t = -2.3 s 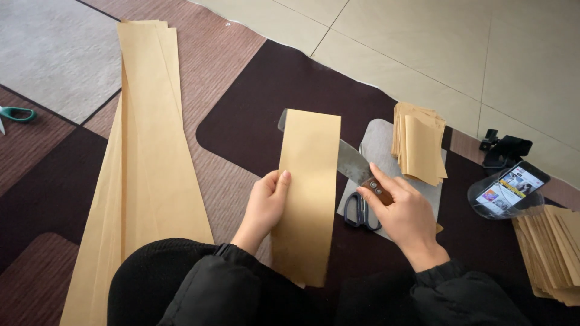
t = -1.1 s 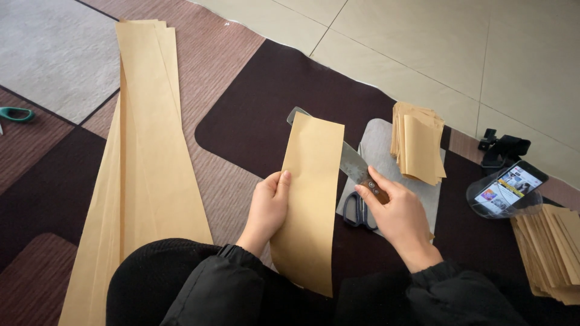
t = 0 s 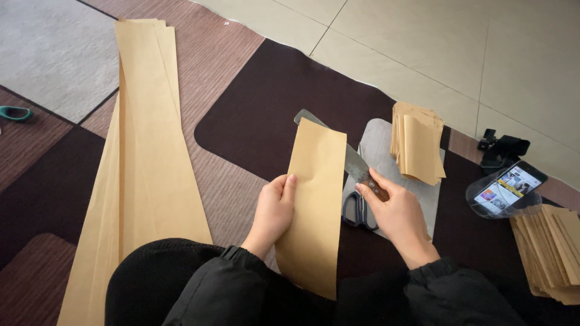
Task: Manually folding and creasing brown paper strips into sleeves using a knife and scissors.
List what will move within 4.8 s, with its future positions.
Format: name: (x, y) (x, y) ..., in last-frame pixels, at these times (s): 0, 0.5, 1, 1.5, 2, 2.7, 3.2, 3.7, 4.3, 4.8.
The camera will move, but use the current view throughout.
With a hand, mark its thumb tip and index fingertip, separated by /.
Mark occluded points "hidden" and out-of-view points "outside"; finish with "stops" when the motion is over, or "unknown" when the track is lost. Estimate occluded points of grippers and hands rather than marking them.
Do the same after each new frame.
knife with wooden handle: (357, 168) (355, 168) (356, 166) (370, 151) (353, 177) (335, 157) stops
brown paper strip: (314, 206) (307, 201) (309, 201) (310, 201) (305, 190) (319, 183) (385, 131) (302, 166) (333, 193) (328, 203)
brown paper strip: hidden hidden hidden hidden (332, 184) (286, 154) (294, 174) stops
left hand: (293, 174)/(302, 186) (283, 175)/(293, 183) (284, 174)/(294, 181) (286, 176)/(296, 182) (284, 174)/(291, 179) (282, 172)/(289, 178) (271, 167)/(271, 167) (285, 166)/(267, 158) (324, 201)/(311, 201) (325, 198)/(318, 198)
right hand: (358, 188)/(368, 172) (356, 191)/(366, 175) (358, 189)/(369, 174) (372, 175)/(384, 166) (358, 199)/(371, 192) (351, 179)/(346, 179) (400, 159)/(390, 163) (336, 195)/(333, 201) (350, 176)/(375, 148) (351, 180)/(349, 171)

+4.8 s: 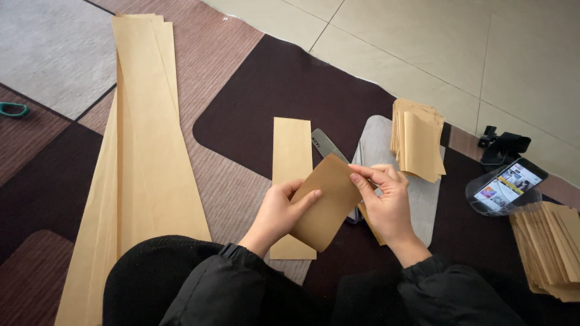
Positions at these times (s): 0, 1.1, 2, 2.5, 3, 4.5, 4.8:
brown paper strip: (326, 201) (324, 206) (344, 189) (318, 177) (317, 176) (326, 194) (319, 197)
left hand: (323, 196)/(316, 196) (321, 195)/(319, 198) (319, 207)/(309, 207) (267, 162)/(274, 174) (274, 170)/(274, 167) (295, 178)/(297, 177) (291, 173)/(281, 157)
right hand: (349, 178)/(348, 169) (348, 179)/(346, 174) (386, 163)/(383, 161) (365, 169)/(363, 166) (365, 175)/(373, 168) (352, 176)/(352, 178) (356, 175)/(354, 172)

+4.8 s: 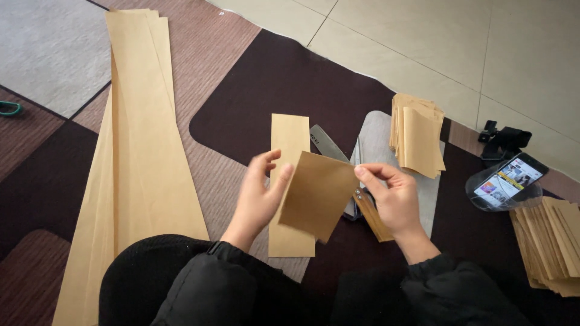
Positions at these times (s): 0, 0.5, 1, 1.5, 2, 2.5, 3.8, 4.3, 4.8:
knife with wooden handle: (337, 158) (348, 177) (355, 158) (330, 151) (324, 171) (329, 163) (334, 165) stops
brown paper strip: (318, 195) (294, 184) (268, 168) (249, 160) (261, 165) (283, 163) (290, 157) stops
left hand: (290, 170)/(280, 154) (278, 166)/(280, 175) (236, 155)/(247, 162) (213, 152)/(228, 158) (242, 151)/(242, 154) (260, 165)/(264, 166) (262, 168)/(270, 170) (271, 171)/(278, 172) (267, 170)/(273, 167)
right hand: (355, 172)/(353, 170) (352, 201)/(370, 194) (359, 194)/(376, 187) (351, 186)/(360, 163) (346, 199)/(349, 174) (345, 191)/(346, 166) (344, 189)/(349, 169) stops

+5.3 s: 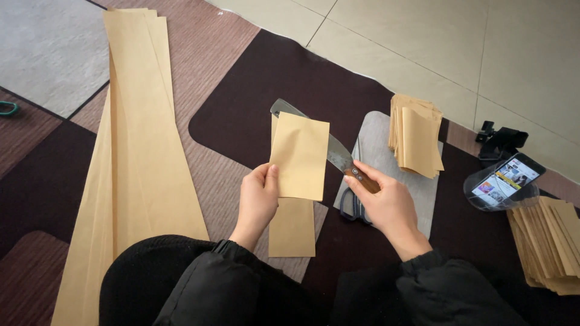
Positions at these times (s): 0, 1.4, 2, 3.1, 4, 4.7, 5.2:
knife with wooden handle: (341, 158) (341, 173) (355, 177) stops
brown paper strip: (301, 157) (296, 149) (401, 107) (422, 137) stops
brown paper strip: (292, 217) (292, 217) (292, 217) (313, 179) (312, 146) (326, 187) (332, 194)
left hand: (272, 168)/(278, 168) (268, 168)/(275, 164) (288, 192)/(280, 187) (296, 201)/(288, 193) (244, 150)/(261, 169) (317, 195)/(307, 184) (325, 198)/(316, 194)
right hand: (346, 182)/(354, 165) (342, 185)/(347, 184) (416, 150)/(417, 149) (366, 171)/(361, 166) (340, 179)/(338, 188) (347, 168)/(354, 152) (345, 170)/(341, 165)

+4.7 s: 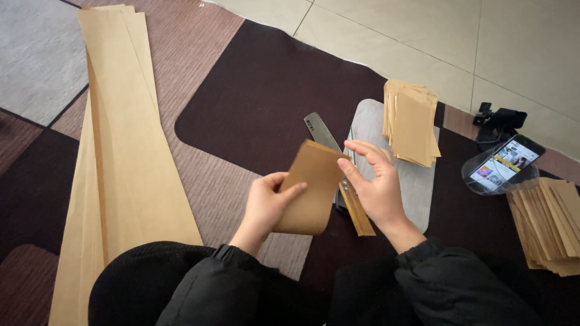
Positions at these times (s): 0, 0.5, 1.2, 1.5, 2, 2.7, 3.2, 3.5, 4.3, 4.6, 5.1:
knife with wooden handle: (345, 185) (345, 185) (345, 185) (345, 185) (345, 185) (345, 185) (345, 185) (345, 185) (345, 185) (345, 185) (336, 168)
brown paper strip: (310, 188) (314, 197) (331, 174) (316, 164) (316, 190) (312, 202) (308, 193) (312, 207) (313, 184) (294, 182) (276, 174)
left hand: (309, 191)/(299, 180) (316, 194)/(308, 190) (304, 194)/(293, 196) (264, 162)/(264, 163) (293, 172)/(293, 170) (308, 182)/(307, 180) (300, 177)/(299, 176) (304, 181)/(306, 179) (290, 167)/(275, 145) (286, 163)/(284, 172) (251, 150)/(260, 164)
right hand: (337, 163)/(343, 146) (335, 164)/(331, 160) (373, 147)/(371, 143) (364, 148)/(364, 144) (338, 160)/(340, 145) (316, 179)/(319, 176) (349, 159)/(349, 161) (315, 182)/(318, 172) (349, 158)/(344, 157) (339, 165)/(338, 167) (342, 197)/(352, 188)

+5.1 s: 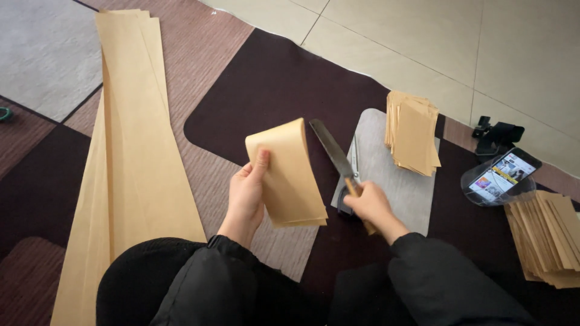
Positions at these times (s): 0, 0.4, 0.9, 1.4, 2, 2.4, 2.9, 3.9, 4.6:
knife with wooden handle: (345, 171) (352, 134) (338, 157) (335, 158) (340, 156) (338, 156) (341, 156) (346, 154) (330, 214)
brown paper strip: (288, 174) (266, 160) (261, 158) (285, 166) (299, 161) (297, 161) (298, 160) (292, 154) (292, 151)
left hand: (263, 150)/(271, 164) (235, 142)/(245, 155) (236, 140)/(241, 152) (265, 155)/(269, 158) (271, 162)/(278, 164) (269, 162)/(276, 164) (270, 163)/(275, 164) (265, 159)/(272, 160) (264, 161)/(271, 155)
right hand: (347, 202)/(357, 193) (360, 162)/(376, 143) (363, 183)/(363, 154) (350, 181)/(353, 157) (347, 177)/(355, 157) (345, 177)/(352, 158) (347, 177)/(355, 159) (349, 177)/(360, 167) (325, 188)/(318, 186)

